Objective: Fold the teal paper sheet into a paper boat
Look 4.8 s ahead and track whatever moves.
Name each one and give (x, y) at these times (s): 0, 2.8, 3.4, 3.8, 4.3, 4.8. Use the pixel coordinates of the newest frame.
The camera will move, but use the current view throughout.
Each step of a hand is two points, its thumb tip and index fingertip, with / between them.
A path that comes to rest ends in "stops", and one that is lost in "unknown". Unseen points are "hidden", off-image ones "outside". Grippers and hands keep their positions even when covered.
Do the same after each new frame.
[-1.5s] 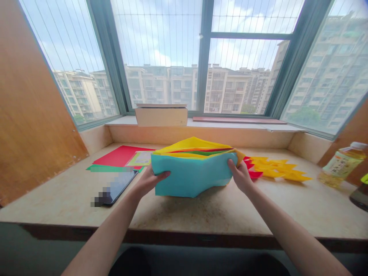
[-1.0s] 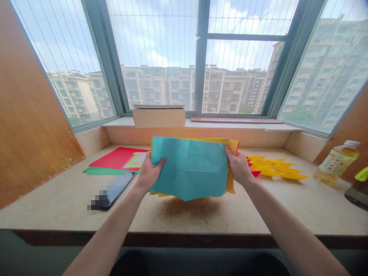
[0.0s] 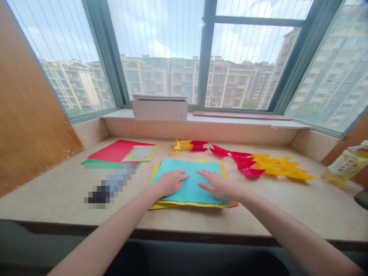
stack of colored paper with teal top sheet: (190, 182) (184, 170) (188, 155) (193, 144) stops
yellow origami paper boat: (176, 146) hidden (219, 132) (223, 139) (203, 145) (199, 162)
left hand: (183, 181)/(191, 177) (177, 200)/(190, 177) (183, 174)/(191, 159) (191, 158)/(196, 146) (198, 157)/(196, 150) (203, 168)/(203, 171)

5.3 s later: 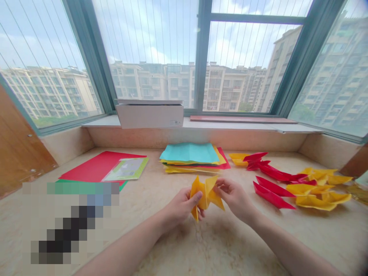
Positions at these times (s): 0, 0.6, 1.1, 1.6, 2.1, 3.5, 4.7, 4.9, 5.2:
yellow origami paper boat: (204, 195) (203, 189) (200, 189) (212, 191) (220, 189) (204, 201) (200, 215) stops
red origami paper boat: (274, 192) (274, 192) (274, 192) (274, 192) (274, 192) (253, 182) (205, 195) stops
left hand: (204, 192)/(206, 204) (197, 184)/(197, 179) (191, 175)/(191, 175) (204, 201)/(199, 199) (206, 201)/(208, 196) (203, 204)/(207, 189) (207, 195)/(204, 179) (207, 193)/(207, 182) (203, 186)/(210, 190)
right hand: (214, 187)/(212, 186) (218, 186)/(210, 180) (211, 207)/(202, 197) (221, 178)/(219, 168) (229, 169)/(223, 167) (255, 180)/(251, 179) (216, 199)/(210, 193) (215, 199)/(209, 192) (214, 195)/(210, 190)

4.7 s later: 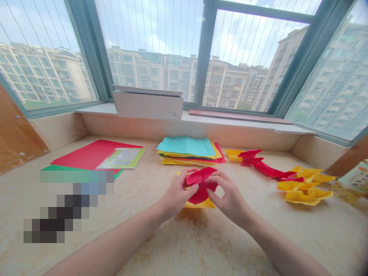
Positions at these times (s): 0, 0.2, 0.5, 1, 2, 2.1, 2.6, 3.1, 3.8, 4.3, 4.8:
yellow origami paper boat: (197, 202) (197, 202) (197, 202) (197, 202) (197, 202) (197, 202) (197, 185) (197, 174) (199, 173) (184, 184) hidden
red origami paper boat: (200, 185) (200, 185) (202, 185) (204, 181) (198, 181) (198, 177) (192, 189) (197, 197) (195, 203) (210, 194) (216, 186)
left hand: (202, 185)/(199, 171) (202, 184)/(202, 174) (199, 177)/(205, 182) (193, 171)/(197, 172) (187, 175)/(187, 162) (187, 170)/(186, 159) (181, 171)/(184, 167) (195, 197)/(198, 183) (190, 174)/(189, 172) (194, 171)/(192, 172) (195, 172)/(198, 170)
right hand: (209, 190)/(205, 184) (208, 190)/(204, 184) (208, 186)/(204, 181) (217, 174)/(217, 178) (212, 179)/(208, 177) (213, 178)/(209, 175) (204, 191)/(198, 183) (208, 193)/(205, 179) (206, 193)/(201, 178) (222, 170)/(214, 167) (221, 168)/(214, 174)

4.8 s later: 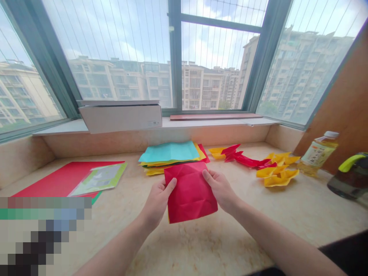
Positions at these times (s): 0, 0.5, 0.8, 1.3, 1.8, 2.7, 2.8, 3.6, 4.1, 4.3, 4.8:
red origami paper boat: (190, 192) (181, 195) (181, 201) (181, 201) (181, 201) (181, 201) (181, 201) hidden hidden hidden hidden
red origami paper boat: (247, 161) (247, 161) (248, 158) (246, 151) (188, 178) (184, 192) (187, 200) (180, 199) (185, 196) (182, 200) (182, 200)
left hand: (179, 180)/(182, 177) (175, 181)/(175, 176) (173, 186)/(170, 171) (186, 204)/(196, 195) (191, 191)/(187, 174) (177, 181)/(169, 164) (181, 186)/(173, 166) (182, 201)/(187, 192) (179, 199)/(184, 188) (178, 198)/(183, 188) (179, 189)/(181, 194)
right hand: (203, 171)/(197, 178) (235, 161)/(235, 160) (248, 165)/(247, 165) (253, 157)/(251, 157) (202, 174)/(199, 175) (201, 176)/(196, 171) (199, 176)/(196, 177) (194, 198)/(187, 180) (190, 201)/(186, 195) (207, 172)/(205, 166) (224, 162)/(224, 164)

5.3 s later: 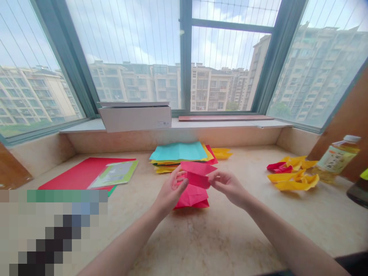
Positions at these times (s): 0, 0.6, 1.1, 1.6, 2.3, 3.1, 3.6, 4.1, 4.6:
red origami paper boat: (197, 173) (189, 184) (192, 187) (195, 191) (196, 190) (198, 185) (188, 185) (193, 191) (191, 193)
left hand: (189, 180)/(188, 168) (192, 185)/(196, 178) (196, 189)/(198, 182) (195, 187)/(195, 179) (191, 190)/(196, 183) (185, 177)/(184, 170) (172, 177)/(172, 163) (193, 200)/(197, 188) (194, 200)/(196, 188)
right hand: (210, 181)/(209, 182) (206, 188)/(200, 183) (205, 193)/(198, 201) (209, 194)/(197, 189) (209, 177)/(201, 181) (210, 173)/(206, 166) (202, 184)/(202, 169) (199, 193)/(196, 193) (223, 159)/(222, 157)

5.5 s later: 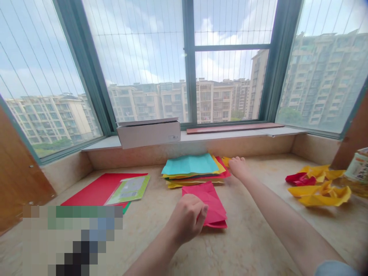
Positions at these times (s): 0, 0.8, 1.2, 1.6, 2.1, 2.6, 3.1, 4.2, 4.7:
yellow origami paper boat: (227, 162) (209, 194) (208, 194) (207, 192) (205, 196) (212, 206) (209, 210) (201, 198) (201, 198)
left hand: (207, 207)/(205, 219) (204, 195)/(206, 195) (198, 189)/(200, 192) (195, 185)/(196, 179) (193, 185)/(193, 177) (200, 189)/(203, 193) (202, 202)/(206, 194) (206, 212)/(210, 202) (205, 207)/(209, 204)
right hand: (231, 163)/(229, 165) (221, 189)/(216, 190) (224, 187)/(219, 182) (224, 183)/(220, 176) (217, 193)/(210, 183) (218, 186)/(214, 188) (211, 194)/(211, 174) (264, 178)/(270, 179) (284, 186)/(287, 185)

